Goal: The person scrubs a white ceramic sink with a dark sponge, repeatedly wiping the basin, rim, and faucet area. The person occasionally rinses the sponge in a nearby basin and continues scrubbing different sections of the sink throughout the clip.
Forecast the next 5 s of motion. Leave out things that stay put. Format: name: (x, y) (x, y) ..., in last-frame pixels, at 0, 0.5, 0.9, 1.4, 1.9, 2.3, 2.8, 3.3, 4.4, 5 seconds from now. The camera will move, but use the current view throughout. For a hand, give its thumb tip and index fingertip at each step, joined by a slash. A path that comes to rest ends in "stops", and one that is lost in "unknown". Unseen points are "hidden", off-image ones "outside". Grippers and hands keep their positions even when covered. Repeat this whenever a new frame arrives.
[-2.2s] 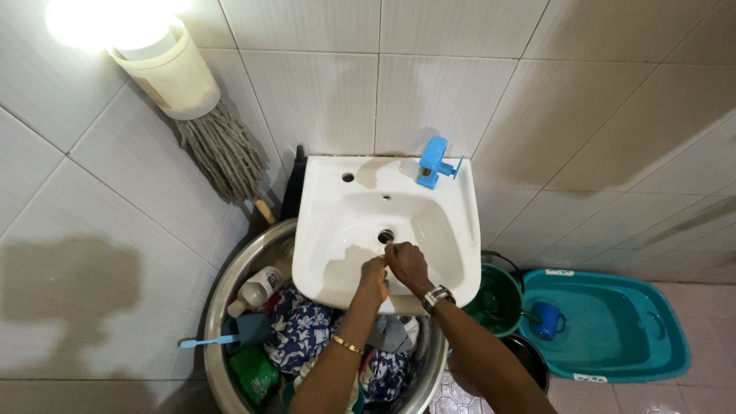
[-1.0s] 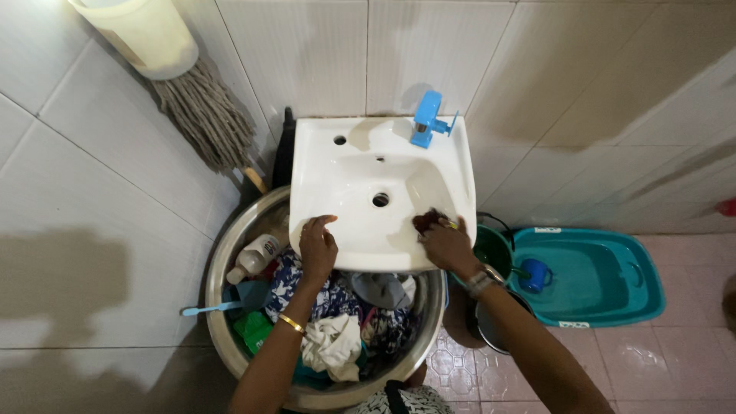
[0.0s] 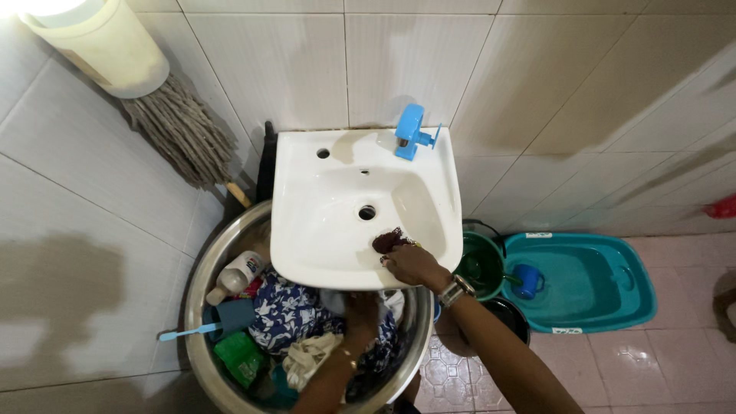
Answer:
dark maroon mesh sponge: (389, 241) (389, 241) (388, 248) (389, 251) (392, 248) (389, 247) (390, 243) (378, 233) (321, 255) (287, 250)
white garment with dark lettering: hidden hidden hidden hidden (386, 311) (363, 341) (362, 309) stops
navy and white floral garment: (287, 315) (287, 315) (287, 315) (287, 315) (287, 315) (287, 315) (275, 305) (289, 305) stops
left hand: (382, 312)/(375, 291) (353, 274)/(342, 261) (362, 266)/(351, 255) (395, 303)/(386, 287) (375, 305)/(370, 289) (318, 357)/(323, 344) (326, 287)/(322, 280) (361, 291)/(355, 281) (315, 230)/(328, 212) (268, 210)/(277, 189)
right hand: (387, 261)/(396, 268) (385, 259)/(397, 266) (383, 265)/(397, 274) (388, 265)/(402, 274) (391, 263)/(407, 273) (390, 262)/(405, 271) (388, 260)/(401, 268) (381, 255)/(382, 255) (315, 261)/(309, 261) (309, 283)/(280, 263)

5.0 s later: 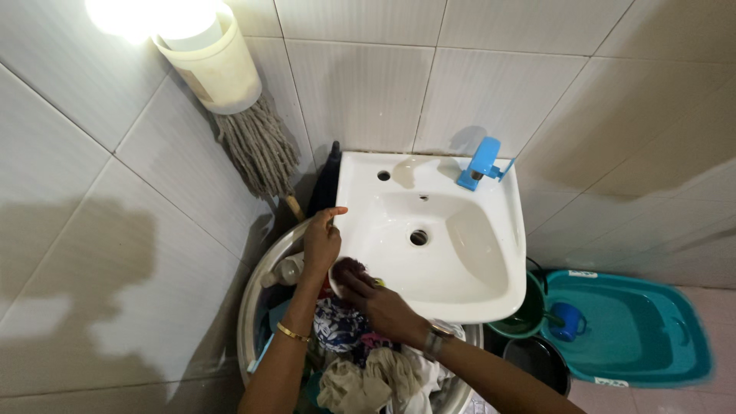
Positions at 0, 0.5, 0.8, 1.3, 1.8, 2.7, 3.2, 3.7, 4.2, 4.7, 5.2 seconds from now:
dark maroon mesh sponge: (347, 273) (352, 191) (356, 163) (410, 165) (427, 165) (336, 257) (340, 172) (332, 257) (366, 292) (350, 189) (405, 168)
left hand: (331, 229)/(342, 208) (347, 212)/(350, 197) (351, 218)/(349, 194) (363, 231)/(357, 201) (364, 221)/(363, 195) (324, 195)/(322, 174) (305, 201)/(304, 178) (315, 198)/(314, 176) (339, 207)/(341, 187) (328, 198)/(327, 180) (352, 224)/(356, 193)
right hand: (368, 309)/(340, 285) (346, 229)/(342, 213) (349, 198)/(345, 169) (404, 191)/(404, 169) (412, 188)/(412, 173) (335, 292)/(324, 265) (323, 192)/(327, 184) (310, 290)/(310, 280) (387, 319)/(377, 311) (342, 215)/(339, 188) (402, 192)/(407, 172)

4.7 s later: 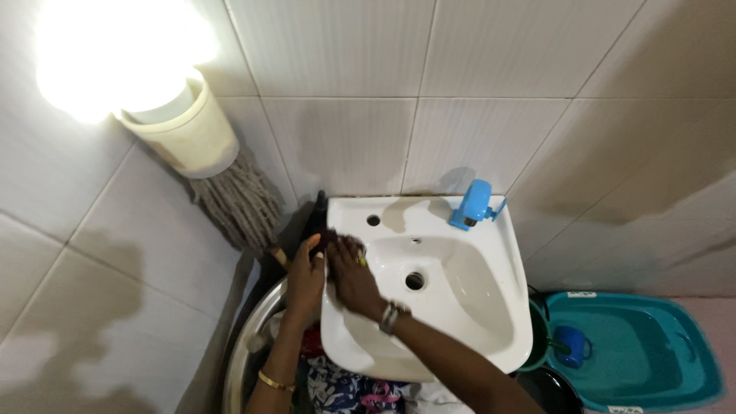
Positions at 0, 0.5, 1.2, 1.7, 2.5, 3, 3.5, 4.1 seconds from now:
dark maroon mesh sponge: (342, 245) (396, 216) (357, 241) (378, 327) (412, 262) (363, 320) (462, 349) (465, 345)
left hand: (319, 256)/(316, 236) (346, 278)/(347, 245) (347, 258)/(344, 234) (346, 262)/(346, 237) (354, 270)/(354, 254) (362, 277)/(355, 249) (359, 280)/(354, 250) (362, 289)/(354, 245)
right hand: (335, 274)/(330, 245) (395, 242)/(399, 220) (352, 283)/(350, 251) (370, 340)/(379, 326) (406, 261)/(421, 258) (347, 345)/(356, 337) (477, 385)/(468, 353) (477, 377)/(475, 350)

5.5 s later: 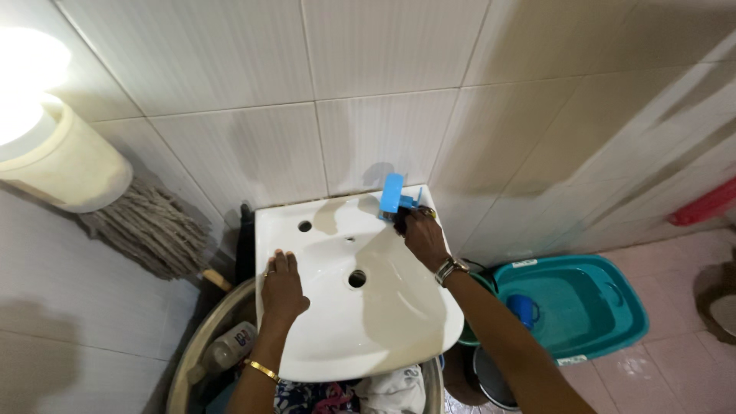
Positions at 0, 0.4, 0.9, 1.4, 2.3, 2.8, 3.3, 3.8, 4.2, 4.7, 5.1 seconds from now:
dark maroon mesh sponge: (407, 217) (419, 205) (410, 256) (364, 210) (343, 217) (387, 231) (405, 220) (426, 290) (328, 365) (423, 334) (402, 249)
left hand: (300, 299)/(288, 254) (299, 304)/(287, 256) (302, 303)/(285, 257) (301, 305)/(284, 258) (297, 301)/(283, 257) (298, 298)/(286, 257) (297, 299)/(283, 257) (293, 298)/(283, 257) (310, 272)/(288, 258) (315, 282)/(286, 258) (315, 282)/(287, 256)
right hand: (407, 229)/(407, 226) (415, 224)/(416, 204) (427, 295)/(417, 274) (367, 233)/(369, 225) (350, 242)/(337, 217) (404, 262)/(386, 237) (396, 238)/(398, 215) (440, 334)/(420, 307) (315, 385)/(315, 367) (423, 367)/(412, 330) (417, 283)/(400, 257)

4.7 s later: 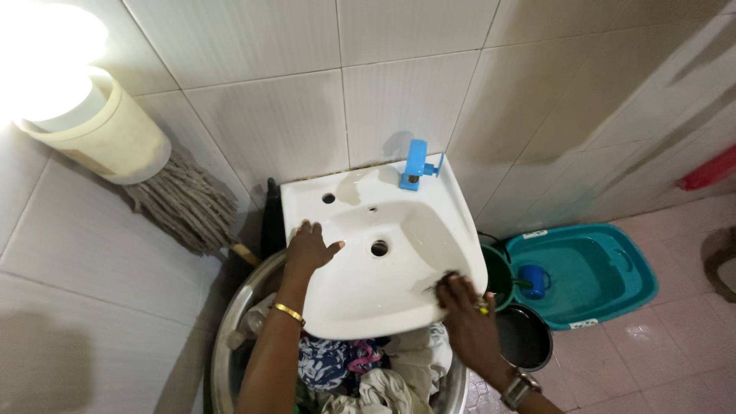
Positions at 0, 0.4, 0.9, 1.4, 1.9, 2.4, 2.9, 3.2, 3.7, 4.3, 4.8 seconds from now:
dark maroon mesh sponge: (449, 285) (424, 212) (400, 279) (405, 227) (346, 239) (301, 283) (310, 203) (316, 192) (371, 183) (306, 239) (335, 303)
left hand: (341, 244)/(313, 224) (341, 245)/(314, 221) (339, 245)/(312, 221) (336, 244)/(313, 219) (324, 235)/(313, 221) (322, 213)/(302, 210) (315, 215)/(302, 206) (310, 240)/(305, 215) (322, 224)/(312, 222) (289, 219)/(288, 211) (313, 230)/(311, 223)
right hand: (449, 315)/(438, 282) (439, 243)/(422, 219) (412, 289)/(399, 271) (401, 240)/(402, 226) (357, 262)/(342, 242) (312, 304)/(289, 282) (312, 234)/(299, 209) (332, 212)/(315, 193) (371, 209)/(366, 183) (303, 273)/(294, 251) (351, 335)/(335, 306)

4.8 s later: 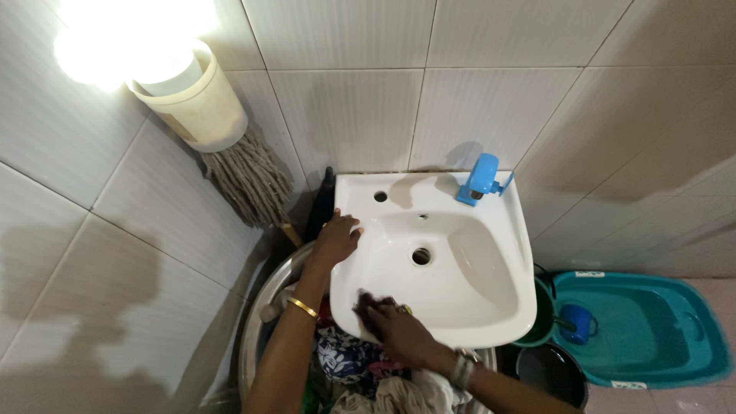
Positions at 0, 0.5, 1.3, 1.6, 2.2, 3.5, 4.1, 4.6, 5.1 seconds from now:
dark maroon mesh sponge: (369, 308) (385, 245) (424, 228) (390, 241) (417, 253) (424, 323) (381, 315) (450, 249) (388, 271)
left hand: (358, 229)/(356, 222) (352, 244)/(358, 228) (353, 251)/(357, 230) (356, 251)/(360, 228) (353, 251)/(358, 228) (370, 253)/(359, 229) (371, 247)/(360, 228) (363, 252)/(358, 230) (363, 253)/(358, 229)
right hand: (380, 344)/(368, 310) (381, 274)/(379, 239) (413, 225)/(436, 232) (367, 261)/(377, 244) (413, 281)/(407, 255) (436, 355)/(407, 326) (380, 364)/(372, 331) (442, 281)/(441, 258) (394, 297)/(380, 274)

